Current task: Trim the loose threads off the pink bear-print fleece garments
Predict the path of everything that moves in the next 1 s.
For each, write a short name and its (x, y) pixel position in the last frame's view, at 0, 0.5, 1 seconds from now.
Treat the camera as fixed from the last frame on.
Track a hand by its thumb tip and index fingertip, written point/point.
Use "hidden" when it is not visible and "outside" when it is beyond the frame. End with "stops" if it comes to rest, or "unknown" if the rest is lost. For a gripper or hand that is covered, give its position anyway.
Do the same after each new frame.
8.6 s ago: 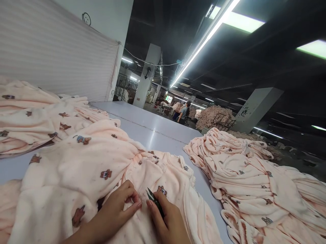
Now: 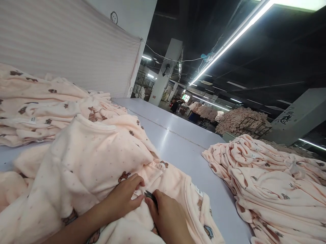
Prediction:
green-handled thread snips: (151, 197) (160, 186) (159, 192)
left hand: (141, 195)/(143, 191) (145, 191)/(148, 194) (143, 185)/(140, 190)
right hand: (151, 197)/(152, 205) (161, 185)/(160, 201) (155, 191)/(156, 204)

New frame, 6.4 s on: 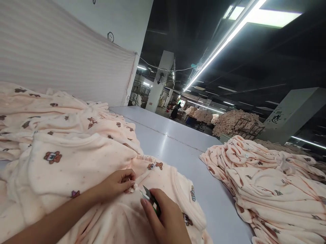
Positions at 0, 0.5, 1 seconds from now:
green-handled thread snips: (151, 200) (140, 190) (161, 171)
left hand: (137, 182)/(134, 185) (136, 184)/(134, 188) (132, 172)/(133, 184)
right hand: (144, 200)/(145, 202) (141, 190)/(139, 194) (160, 171)/(158, 175)

